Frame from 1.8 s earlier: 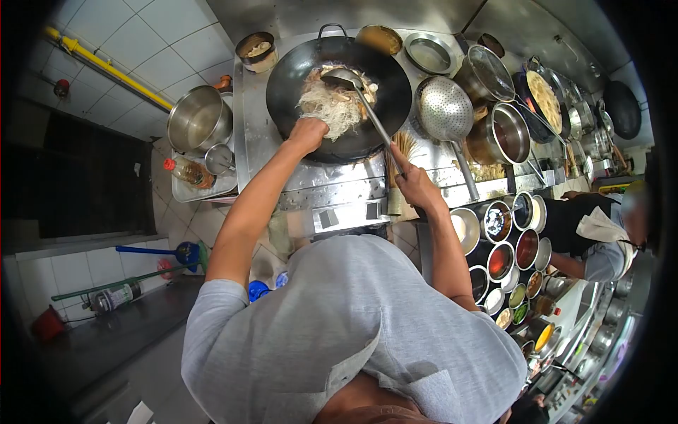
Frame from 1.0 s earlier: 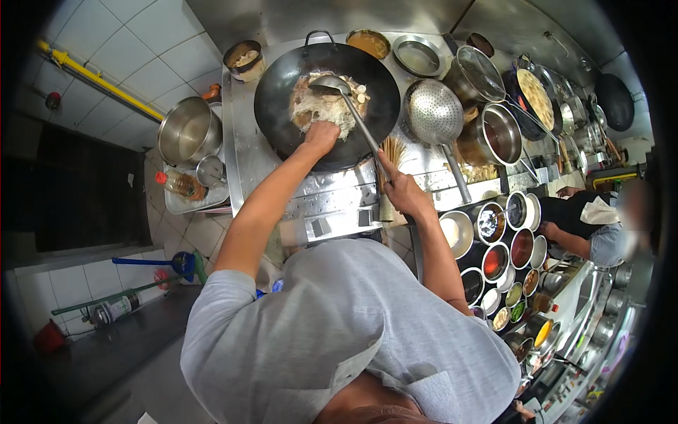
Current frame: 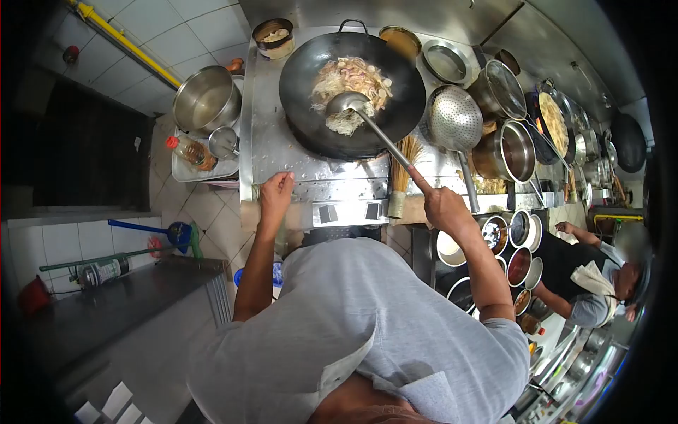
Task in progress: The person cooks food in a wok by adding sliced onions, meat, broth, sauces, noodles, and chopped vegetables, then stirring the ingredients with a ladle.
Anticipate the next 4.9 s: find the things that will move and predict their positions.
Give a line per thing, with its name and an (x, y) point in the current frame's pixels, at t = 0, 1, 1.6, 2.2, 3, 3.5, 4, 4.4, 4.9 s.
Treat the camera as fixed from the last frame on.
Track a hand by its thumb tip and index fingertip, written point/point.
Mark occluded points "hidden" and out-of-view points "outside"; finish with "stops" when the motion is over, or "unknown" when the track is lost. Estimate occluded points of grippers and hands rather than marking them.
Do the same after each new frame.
long-handled steel ladle: (378, 131) (381, 106) (388, 109) (376, 131) (381, 131) (386, 103) (370, 127) (396, 137) (403, 130)
left hand: (291, 175)/(291, 177) (299, 200)/(297, 200) (310, 200)/(309, 200) (308, 199)/(306, 197) (312, 202)/(310, 203) (312, 200)/(310, 201) (312, 202)/(310, 203) stops
right hand: (432, 202)/(413, 166) (412, 182)/(407, 142) (423, 185)/(418, 146) (426, 217)/(417, 178) (417, 206)/(411, 170) (405, 179)/(407, 143) (415, 209)/(404, 170) (455, 226)/(445, 186) (449, 206)/(436, 170)

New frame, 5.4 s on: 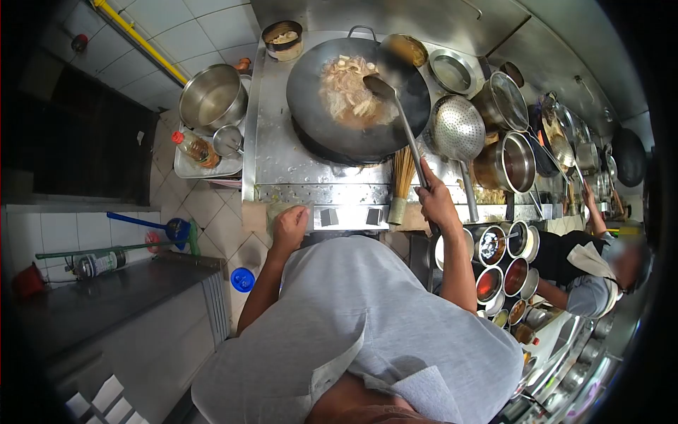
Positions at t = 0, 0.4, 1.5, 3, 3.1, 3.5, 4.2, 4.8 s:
long-handled steel ladle: (405, 123) (396, 118) (417, 135) (439, 127) (433, 123) (418, 113) (385, 121) (392, 121)
left hand: (306, 211)/(305, 212) (305, 211)/(304, 211) (312, 206)/(310, 206) (307, 211)/(305, 212) (307, 210)/(305, 211) (301, 218)/(299, 219) (307, 213)/(305, 213) (371, 166)/(367, 160)
right hand: (420, 191)/(423, 158) (405, 175)/(412, 147) (458, 206)/(447, 173) (489, 184)/(473, 156) (483, 177)/(464, 148) (471, 169)/(451, 141) (424, 194)/(417, 161) (419, 200)/(422, 169)

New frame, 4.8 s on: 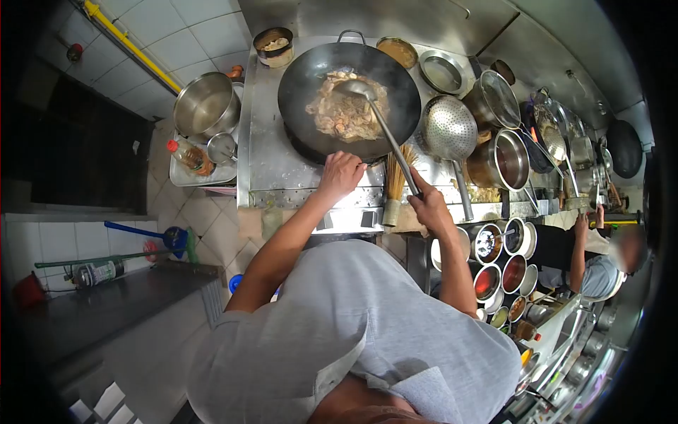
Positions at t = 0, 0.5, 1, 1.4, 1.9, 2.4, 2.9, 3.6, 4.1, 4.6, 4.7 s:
long-handled steel ladle: (381, 123) (370, 119) (371, 128) (369, 148) (403, 143) (363, 122) (368, 140) (396, 127) (381, 112) (372, 100) (366, 101)
right hand: (411, 200)/(414, 169) (393, 182)/(396, 157) (401, 200)/(401, 169) (408, 223)/(406, 190) (449, 214)/(444, 179) (392, 186)/(394, 156) (405, 214)/(404, 183) (398, 193)/(410, 168) (403, 165)/(405, 140) (399, 151)/(397, 122) (397, 152)/(393, 123)

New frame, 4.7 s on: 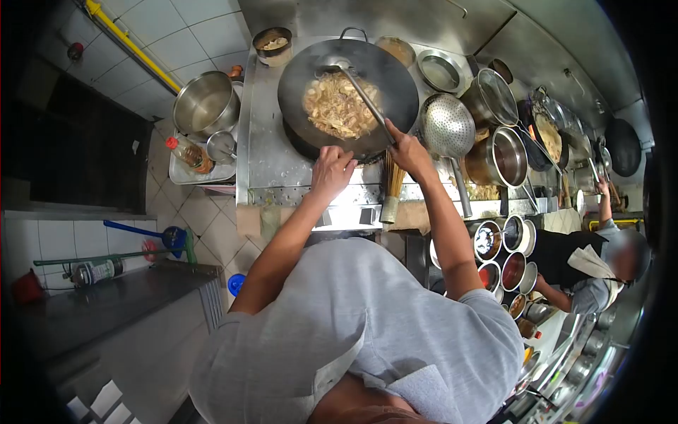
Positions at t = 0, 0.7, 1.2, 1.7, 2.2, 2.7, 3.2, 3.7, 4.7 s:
long-handled steel ladle: (364, 98) (381, 148) (395, 125) (359, 110) (365, 139) (390, 117) (375, 139) (374, 124) (392, 129)
large black wok: (347, 100) (359, 93) (357, 94) (360, 97) (354, 100) (362, 104) (370, 103) (374, 102) (371, 96)
right hand: (395, 148)/(390, 119) (425, 222)/(421, 193) (413, 196)/(417, 170) (388, 172)/(389, 142) (392, 202)/(394, 172) (399, 188)/(406, 162) (397, 208)/(400, 181) (390, 192)/(395, 168) (404, 207)/(411, 178)

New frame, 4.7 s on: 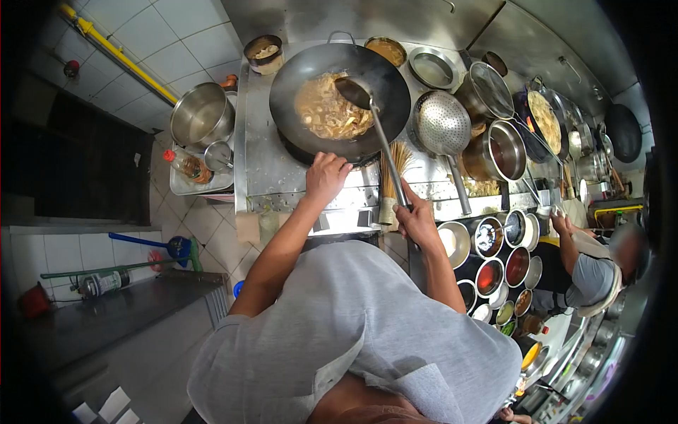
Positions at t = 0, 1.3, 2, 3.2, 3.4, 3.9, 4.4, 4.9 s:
long-handled steel ladle: (380, 130) (377, 108) (403, 137) outside outside outside outside (438, 403)
large black wok: (340, 103) (350, 105) (325, 94) (422, 339) stops
steel bowl of chopped cabbage: hidden hidden hidden (426, 422) (423, 423) (373, 420) outside outside
steel bowl for thick noodles: hidden hidden hidden hidden hidden (422, 421) (423, 420) (415, 342)
left hand: (350, 167)/(344, 162) (350, 166)/(344, 162) (347, 167)/(346, 160) (425, 415)/(423, 410) (425, 416)/(426, 413) (384, 413)/(386, 410) (420, 408)/(419, 406) (403, 319)/(404, 316)
right hand: (397, 208)/(403, 179) (401, 169)/(402, 142) (386, 217)/(397, 199) outside outside outside outside outside/(393, 415)

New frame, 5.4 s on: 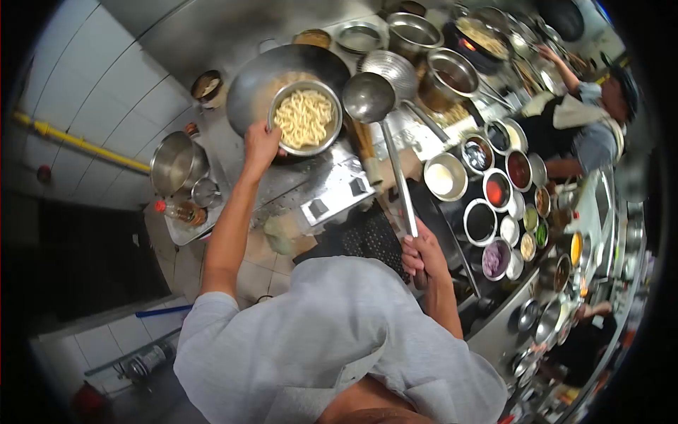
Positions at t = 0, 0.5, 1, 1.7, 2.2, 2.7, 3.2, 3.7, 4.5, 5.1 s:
long-handled steel ladle: (390, 146) (302, 110) (343, 130) (347, 131) (341, 132) (315, 107) (325, 98) (305, 87) (285, 95) (286, 96)
steel bowl for thick noodles: (304, 118) (269, 68) (245, 101) (215, 150) (218, 174) (221, 176) (220, 179) (220, 173) (215, 185) (218, 181)
left hand: (277, 128)/(281, 131) (262, 84)/(259, 83) (237, 89)/(233, 86) (218, 176)/(220, 175) (222, 201)/(223, 198) (224, 203)/(225, 198) (223, 206)/(224, 202) (221, 200)/(223, 197) (218, 211)/(219, 207) (220, 207)/(221, 204)
right hand: (407, 238)/(402, 214) (329, 137)/(321, 132) (341, 135)/(337, 131) (355, 143)/(349, 119) (381, 167)/(368, 138) (382, 161)/(367, 131) (373, 167)/(368, 143) (337, 136)/(332, 119) (311, 122)/(306, 116) (318, 127)/(311, 119)

